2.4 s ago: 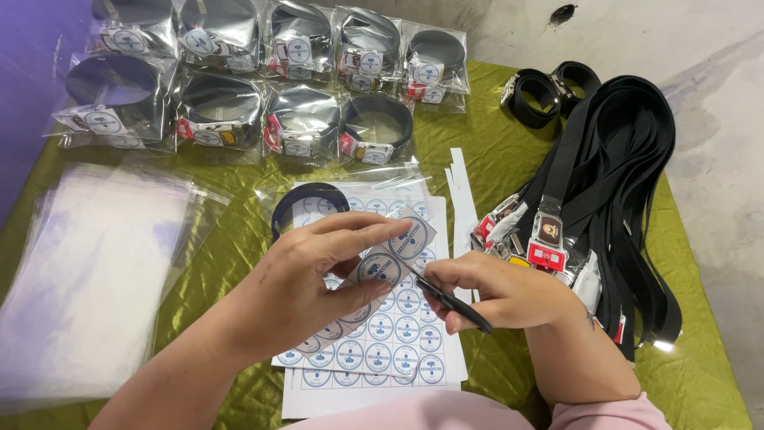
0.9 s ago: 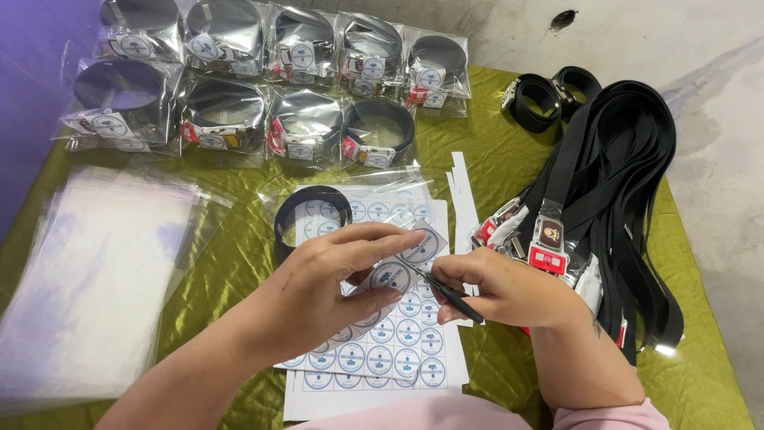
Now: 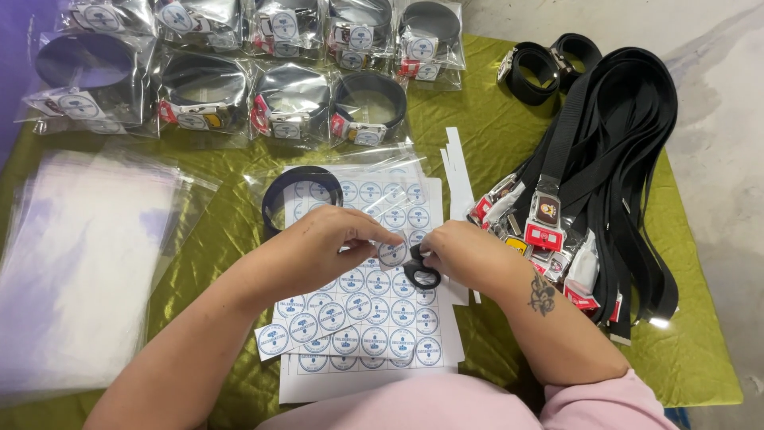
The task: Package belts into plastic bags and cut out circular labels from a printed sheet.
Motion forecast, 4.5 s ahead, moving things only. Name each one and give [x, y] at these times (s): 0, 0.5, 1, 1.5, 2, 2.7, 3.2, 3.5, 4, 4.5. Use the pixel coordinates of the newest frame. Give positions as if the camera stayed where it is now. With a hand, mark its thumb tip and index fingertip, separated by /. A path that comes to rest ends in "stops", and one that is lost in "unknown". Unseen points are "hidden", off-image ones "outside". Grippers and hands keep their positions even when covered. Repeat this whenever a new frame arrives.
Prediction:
single round blue label: [392, 251] [409, 209] [415, 161] [365, 205] [322, 232] [317, 239] [298, 247] [291, 247] [318, 251] hidden
coiled black belt in clear bag: [302, 201] [302, 201] [302, 192] [294, 201] [290, 205] [293, 209] [293, 208] [291, 207] [301, 215] [299, 248]
left hand: [369, 249]/[396, 237] [356, 230]/[380, 203] [310, 246]/[280, 167] [302, 255]/[292, 180] [303, 260]/[293, 186] [298, 262]/[289, 187] [301, 265]/[289, 188] [301, 263]/[288, 185] [293, 214]/[275, 187] [266, 198]/[269, 202]
right hand: [431, 265]/[428, 257] [420, 211]/[413, 201] [428, 162]/[420, 156] [377, 203]/[370, 196] [340, 228]/[332, 224] [354, 219]/[336, 220] [344, 235]/[314, 248] [344, 230]/[311, 245] [461, 156]/[447, 138] [368, 208]/[365, 215]

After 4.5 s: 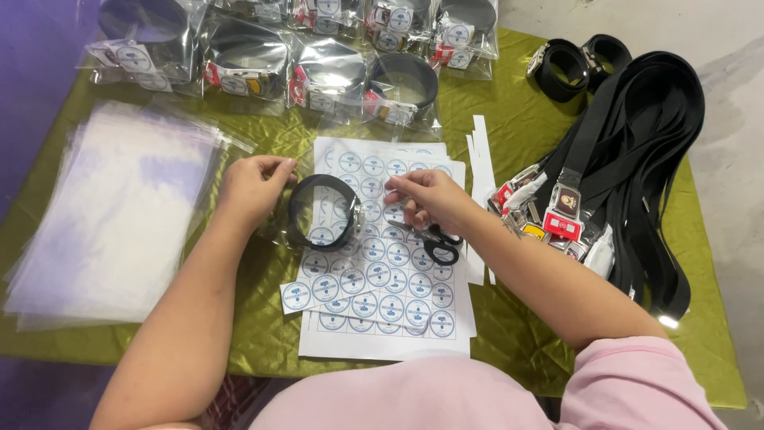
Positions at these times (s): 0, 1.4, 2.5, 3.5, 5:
coiled black belt in clear bag: [323, 213] [338, 182] [336, 179] [338, 197] [359, 162]
left hand: [294, 165]/[295, 170] [296, 165]/[297, 160] [285, 158]/[283, 147] [267, 168]/[267, 193] [321, 174]/[323, 160]
right hand: [391, 181]/[387, 190] [398, 166]/[396, 158] [403, 156]/[399, 151] [404, 167]/[391, 156] [394, 161]/[382, 159]

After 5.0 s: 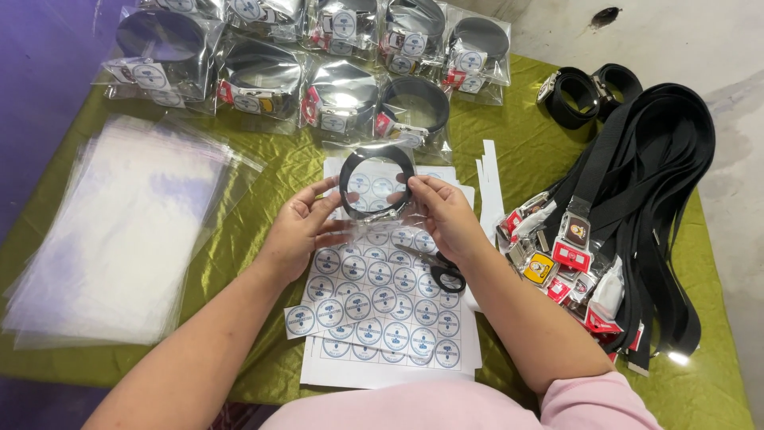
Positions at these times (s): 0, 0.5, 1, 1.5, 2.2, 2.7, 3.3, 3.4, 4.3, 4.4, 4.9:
coiled black belt in clear bag: [377, 183] [373, 187] [367, 180] [348, 164] [268, 54] [269, 51] [273, 50] [272, 52] [252, 57] stops
left hand: [339, 193]/[340, 178] [343, 198]/[334, 180] [338, 191]/[327, 176] [314, 178]/[307, 164] [234, 49]/[224, 36] [250, 27]/[240, 1] [308, 58]/[289, 28] [307, 59]/[289, 28] [329, 84]/[322, 26] [338, 150]/[333, 119] [291, 315]/[283, 301]
right hand: [411, 182]/[398, 180] [397, 192]/[391, 188] [396, 194]/[390, 184] [399, 189]/[392, 177] [370, 234]/[366, 215] [370, 232]/[366, 216] [371, 230]/[367, 215] [371, 231]/[367, 215] [368, 236]/[366, 220] [371, 236]/[366, 219] [407, 237]/[400, 215]

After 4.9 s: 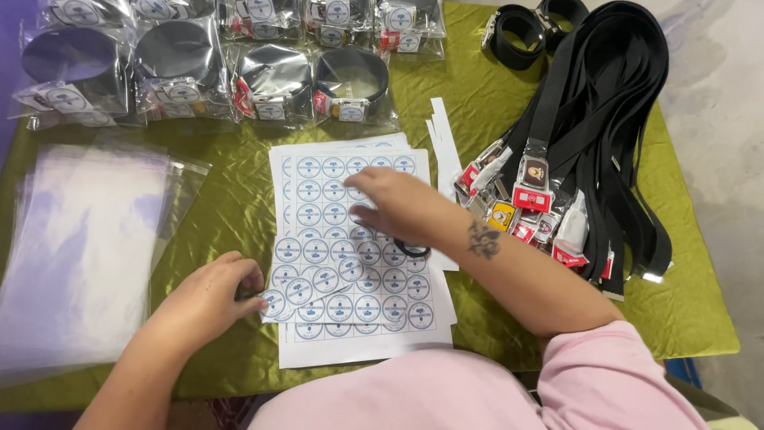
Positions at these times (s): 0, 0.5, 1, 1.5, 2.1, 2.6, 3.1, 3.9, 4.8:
strip of round blue labels: [306, 289] [327, 274] [318, 278] stops
black belt with red-tagged buckle: [543, 125] [545, 116] [526, 95] [433, 129] [373, 202] [356, 217] [358, 200] [346, 229] [347, 225]
left hand: [262, 306]/[253, 293] [285, 273]/[283, 263] [390, 223]/[380, 148] [330, 167]/[343, 147] [258, 183]/[269, 149] [337, 221]/[337, 209] [299, 196]/[294, 202] [336, 247]/[328, 223] [270, 259]/[263, 252]
right hand: [356, 209]/[347, 189] [519, 174]/[533, 149] [494, 138]/[497, 86] [378, 183]/[373, 157] [374, 205]/[373, 204] [341, 220]/[342, 217] [416, 195]/[418, 191] [389, 227]/[390, 221] [471, 186]/[468, 176]

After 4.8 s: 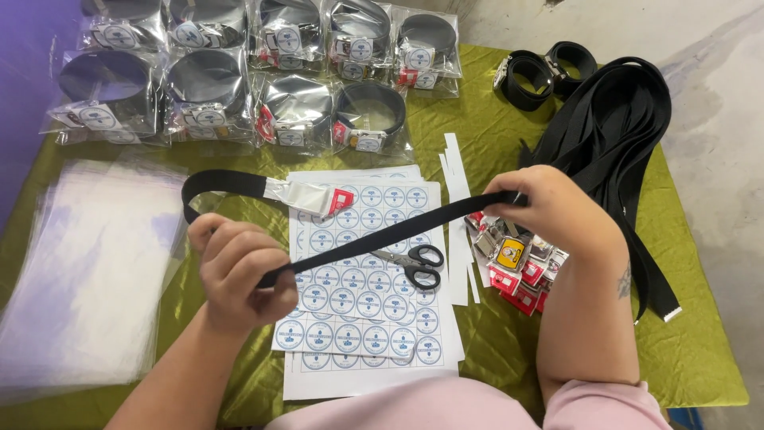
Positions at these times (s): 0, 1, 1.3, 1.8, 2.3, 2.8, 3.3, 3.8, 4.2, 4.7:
black-handled scissors: [411, 263] [411, 263] [411, 263] [411, 263] [404, 250] [431, 250] stops
black belt with red-tagged buckle: [364, 245] [362, 272] [362, 262] [361, 228] [359, 204] [376, 217] [392, 230] [401, 224] [397, 224] [385, 219]
left hand: [296, 275]/[288, 268] [348, 266]/[343, 267] [355, 263]/[350, 265] [351, 249]/[354, 246] [344, 239]/[348, 233] [365, 261]/[373, 254] [333, 245]/[332, 239] [330, 242]/[332, 235] [332, 244]/[333, 237] [321, 235]/[321, 224]
right hand: [487, 214]/[484, 205] [465, 177]/[464, 164] [418, 176]/[412, 170] [391, 244]/[372, 227] [426, 270]/[423, 256] [388, 262]/[377, 242] [427, 245]/[419, 245] [438, 214]/[425, 198] [394, 198]/[389, 198] [379, 247]/[364, 234]

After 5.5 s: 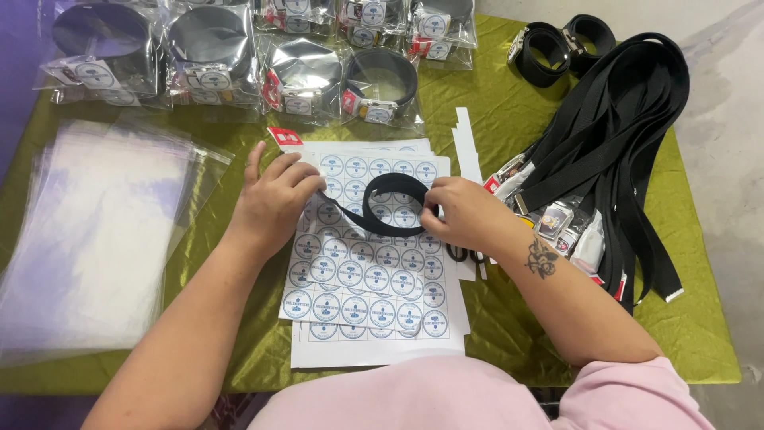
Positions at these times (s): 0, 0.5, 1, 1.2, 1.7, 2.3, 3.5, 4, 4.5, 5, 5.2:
black belt with red-tagged buckle: [395, 204] [391, 201] [389, 195] [388, 193] [396, 189] [391, 190] [401, 188] [397, 193] [391, 199] [388, 204] [387, 206]
empty clear plastic bag: hidden [105, 238] [105, 238] [105, 238] [105, 238] [92, 238] [273, 177] [261, 184] [328, 147] [293, 163] [293, 163]
left hand: [307, 192]/[317, 187] [341, 211]/[351, 185] [342, 207]/[335, 197] [360, 218]/[360, 193] [232, 175]/[213, 142] [199, 188]/[145, 162] [328, 215]/[330, 218] [329, 210]/[333, 204] [343, 237]/[355, 237] [315, 203]/[332, 188] [315, 197]/[328, 184]
right hand: [422, 213]/[428, 214] [394, 161]/[389, 170] [359, 197]/[375, 173] [359, 226]/[350, 184] [395, 217]/[379, 192] [392, 231]/[380, 203] [396, 219]/[389, 203] [390, 226]/[396, 211] [384, 228]/[389, 214] [390, 223]/[394, 212] [391, 224]/[394, 212]

